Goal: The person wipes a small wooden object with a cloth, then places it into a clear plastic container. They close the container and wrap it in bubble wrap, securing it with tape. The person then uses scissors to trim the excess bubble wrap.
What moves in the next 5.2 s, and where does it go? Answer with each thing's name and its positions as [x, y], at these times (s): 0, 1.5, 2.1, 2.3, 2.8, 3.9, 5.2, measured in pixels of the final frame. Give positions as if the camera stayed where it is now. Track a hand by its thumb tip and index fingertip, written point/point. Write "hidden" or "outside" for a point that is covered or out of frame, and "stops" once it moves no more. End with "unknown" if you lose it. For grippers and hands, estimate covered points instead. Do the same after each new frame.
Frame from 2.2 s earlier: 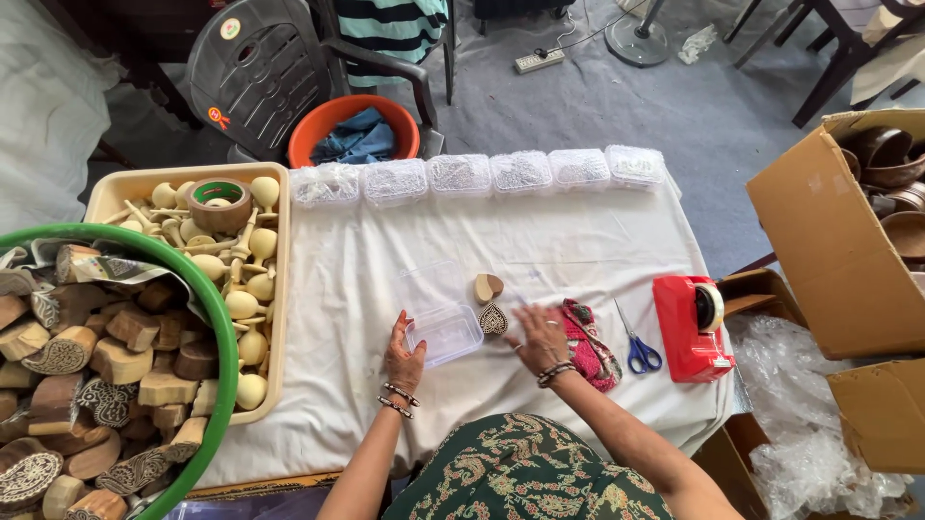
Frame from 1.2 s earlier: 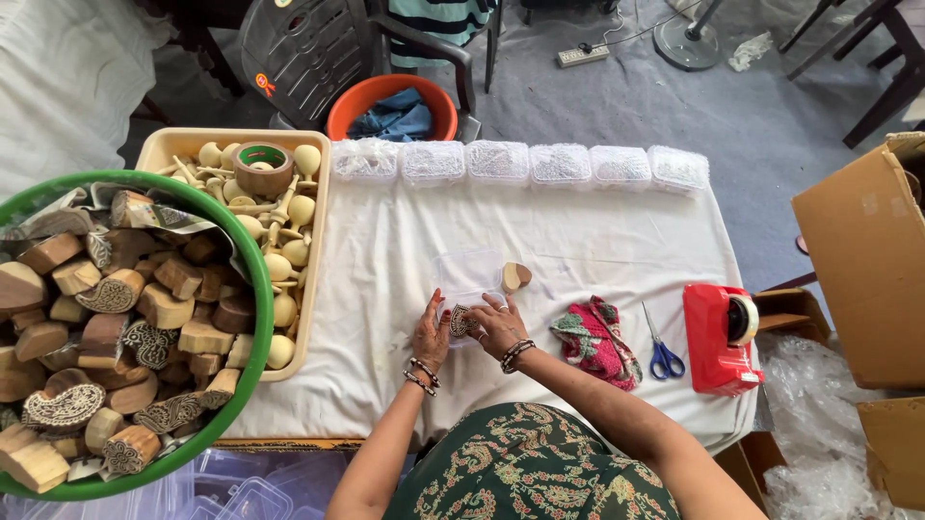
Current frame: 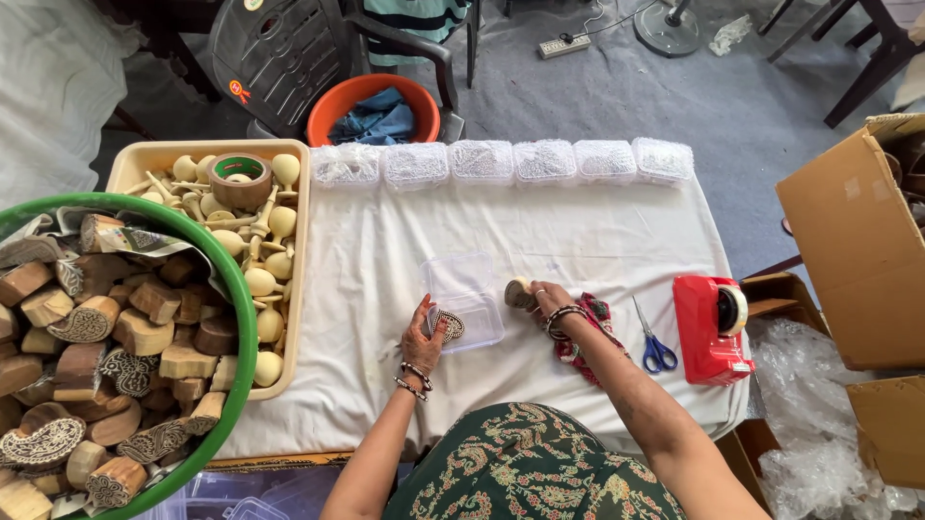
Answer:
clear plastic container with hinged lid: [467, 318] [467, 326] [469, 327] [469, 327] [466, 325] [505, 279] [504, 281]
carved leaf-shaped wooden block: [449, 325] [453, 329] [454, 330] [453, 330] [452, 328] hidden [489, 278]
carved two-tone wooden block: [519, 293] [483, 320] [485, 323] [484, 323] [481, 321] hidden [517, 277]
left hand: [445, 322]/[427, 293] [457, 338]/[455, 312] [407, 306]/[424, 299] [438, 326]/[435, 313] [440, 335]/[432, 308] [457, 314]/[451, 291] [489, 309]/[488, 280]
right hand: [531, 285]/[527, 292] [473, 334]/[488, 309] [515, 280]/[503, 271] [495, 315]/[493, 299] [495, 340]/[501, 311] [554, 302]/[560, 288] [517, 312]/[519, 284]

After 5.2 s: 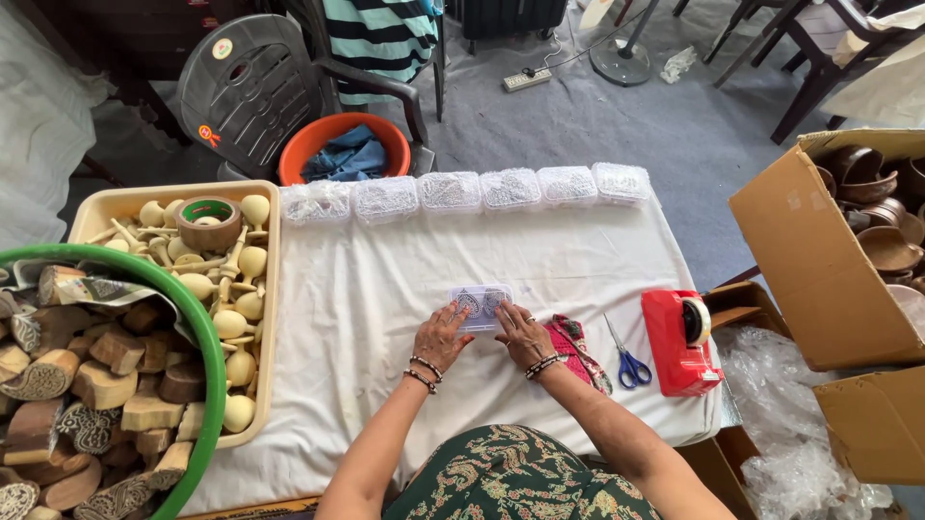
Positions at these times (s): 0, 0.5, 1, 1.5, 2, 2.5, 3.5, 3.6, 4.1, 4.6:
clear plastic wrap sheet: hidden hidden hidden hidden hidden hidden [753, 411] [771, 419] [676, 379] [616, 336]
left hand: [469, 336]/[467, 307] [472, 332]/[466, 305] [470, 326]/[465, 302] [469, 324]/[463, 302] [492, 337]/[480, 313] [505, 355]/[486, 326] [501, 344]/[484, 328] [522, 337]/[504, 321] [679, 388]/[669, 356] [584, 307]/[590, 292]
right hand: [497, 336]/[497, 309] [496, 333]/[497, 307] [498, 337]/[500, 305] [539, 367]/[546, 336] [582, 384]/[585, 352] [763, 380]/[764, 378] [773, 354]/[769, 344] [785, 348]/[782, 336] [705, 364]/[686, 342] [678, 434]/[666, 384]

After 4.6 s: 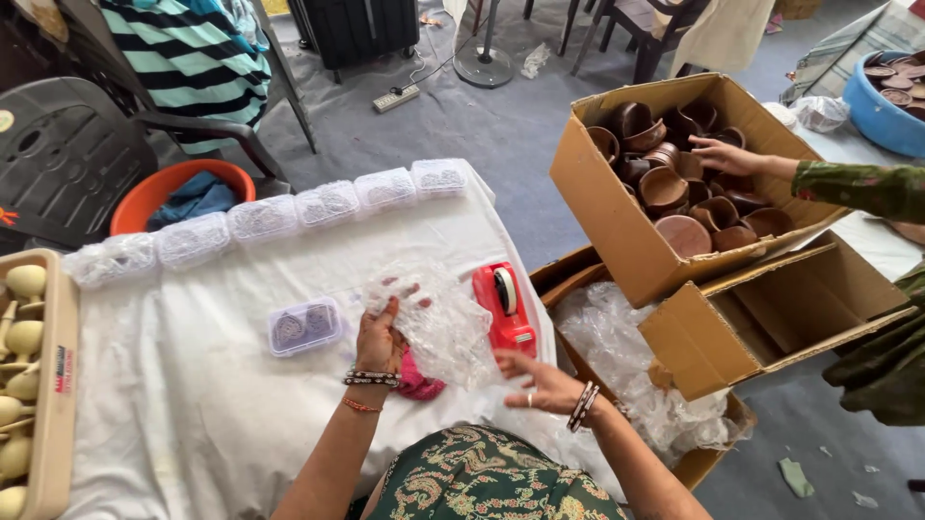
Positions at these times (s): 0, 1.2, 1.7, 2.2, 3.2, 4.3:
clear plastic wrap sheet: [434, 321] [462, 383] [463, 379] [439, 395] stops
crumpled wad of plastic wrap: hidden [522, 405] [597, 364] [604, 312] [601, 333] [601, 340]
left hand: [396, 299]/[403, 284] [474, 371]/[487, 356] [471, 358]/[470, 346] [441, 368]/[435, 361] stops
right hand: [505, 401]/[499, 357] [506, 338]/[501, 330] [594, 358]/[570, 330] [605, 324]/[613, 299] [592, 391]/[593, 378] [593, 361]/[599, 378]

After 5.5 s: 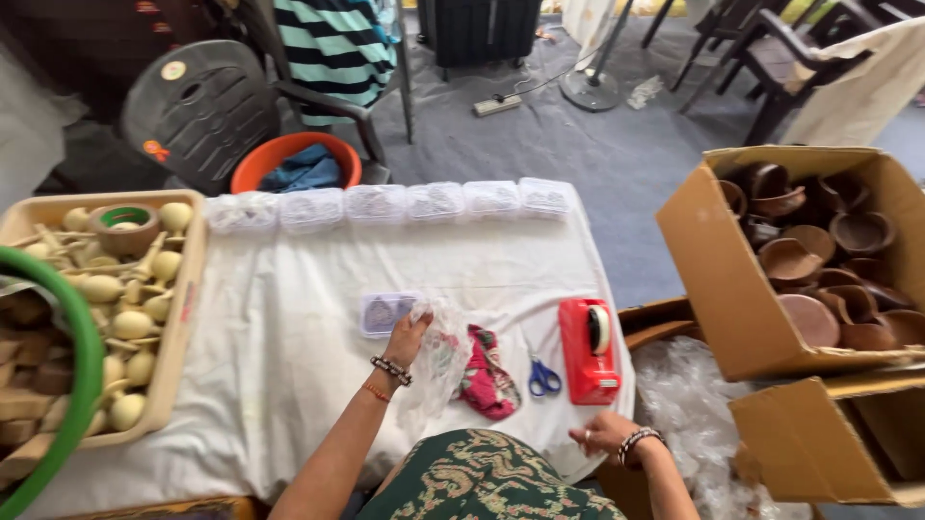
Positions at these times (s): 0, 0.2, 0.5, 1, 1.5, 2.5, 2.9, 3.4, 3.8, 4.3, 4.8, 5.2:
clear plastic wrap sheet: [438, 358] [431, 359] [420, 351] [412, 338] [404, 351] [393, 350] [400, 361] [416, 352] [404, 359] stops
left hand: [432, 315]/[439, 315] [421, 313]/[429, 309] [411, 332]/[406, 311] [371, 314]/[375, 307] [378, 319]/[381, 311] [369, 319]/[378, 318] [402, 343]/[399, 334] [398, 343]/[402, 336] [409, 347]/[416, 339] [403, 342]/[404, 331] [398, 343]/[392, 341] [386, 328]/[385, 315]
right hand: [572, 429]/[587, 445] [503, 377]/[506, 352] [449, 328]/[448, 324] [448, 304]/[440, 319] [419, 333]/[417, 329] [431, 333]/[437, 314] [412, 343]/[417, 330] [439, 319]/[442, 319] [411, 342]/[421, 326] [429, 339]/[427, 334] [446, 320]/[441, 320] [451, 314]/[448, 309]

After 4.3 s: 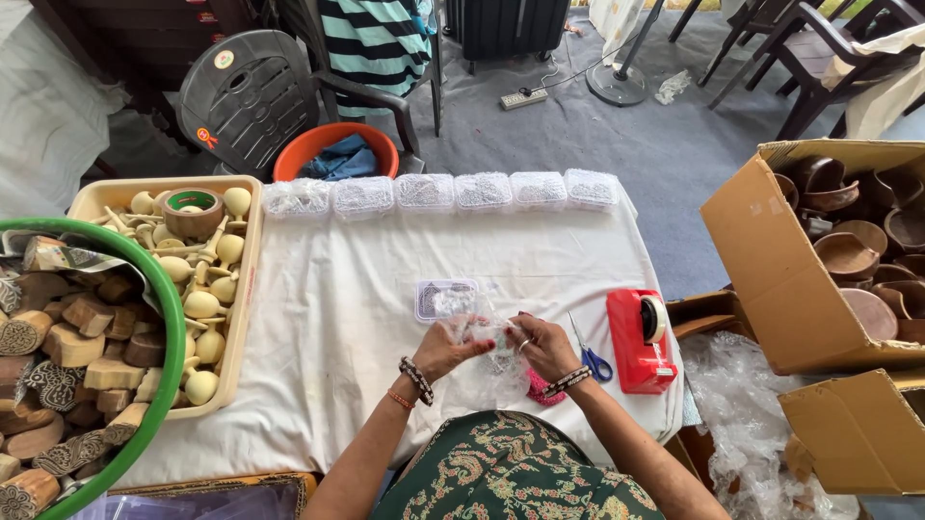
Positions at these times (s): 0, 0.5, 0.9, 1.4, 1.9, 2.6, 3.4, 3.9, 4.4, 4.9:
clear plastic wrap sheet: [487, 354] [483, 349] [487, 351] [491, 350] [496, 362] [453, 358] [460, 368] [492, 327] [473, 311] [485, 351]
left hand: [486, 338]/[482, 326] [481, 338]/[472, 337] [471, 324]/[467, 311] [467, 318]/[465, 307] [483, 323]/[483, 311] [462, 304]/[454, 296] [475, 322]/[464, 313] [442, 315]/[432, 308] [407, 274]/[409, 270] [488, 315]/[476, 284]
right hand: [510, 334]/[506, 329] [525, 314]/[519, 315] [532, 309]/[527, 303] [546, 295]/[526, 300] [509, 311]/[498, 304] [550, 280]/[540, 265] [498, 315]/[499, 306] [572, 265]/[570, 270] [562, 287]/[573, 264] [477, 328]/[488, 289]

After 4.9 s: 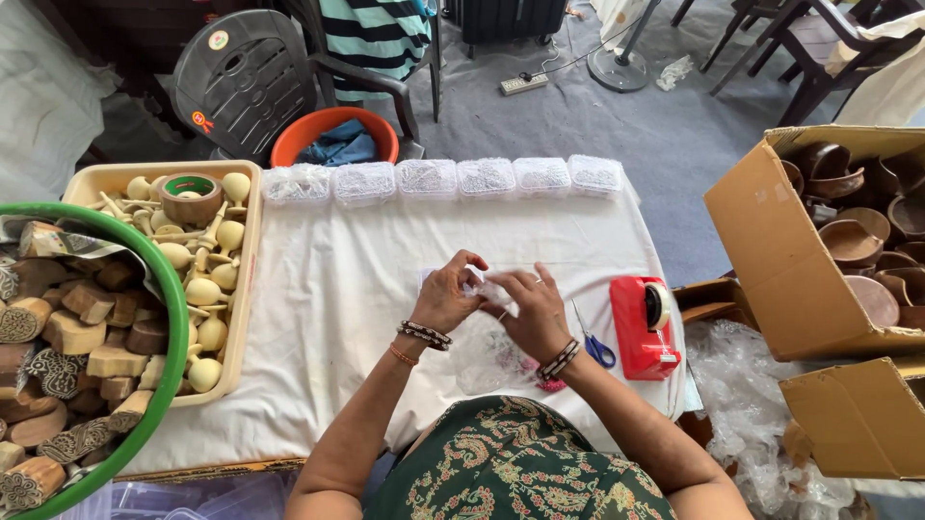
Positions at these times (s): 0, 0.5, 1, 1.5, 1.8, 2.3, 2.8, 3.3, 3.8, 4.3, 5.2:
clear plastic wrap sheet: [488, 335] [501, 323] [500, 331] [458, 323] [430, 330] [358, 319] [439, 322] [460, 326] [466, 337] [470, 337] [480, 339]
blue-handled scissors: [593, 342] [593, 342] [593, 342] [593, 342] [593, 342] [593, 342] [599, 333] [593, 336] [546, 336] [544, 322] [550, 286]
left hand: [491, 299]/[480, 268] [476, 296]/[455, 303] [467, 275]/[469, 273] [438, 265]/[441, 269] [434, 292]/[418, 280] [366, 286]/[365, 284] [432, 272]/[429, 272] [459, 289]/[443, 283] [473, 298]/[456, 288] [482, 311]/[466, 291] [480, 294]/[484, 297]
right hand: [481, 312]/[493, 273] [539, 274]/[533, 276] [549, 283]/[535, 279] [556, 306]/[556, 295] [526, 295]/[524, 287] [533, 325]/[529, 307] [596, 363]/[611, 348] [587, 350]/[579, 336] [531, 370]/[517, 346] [525, 358]/[505, 337] [495, 322]/[502, 292]

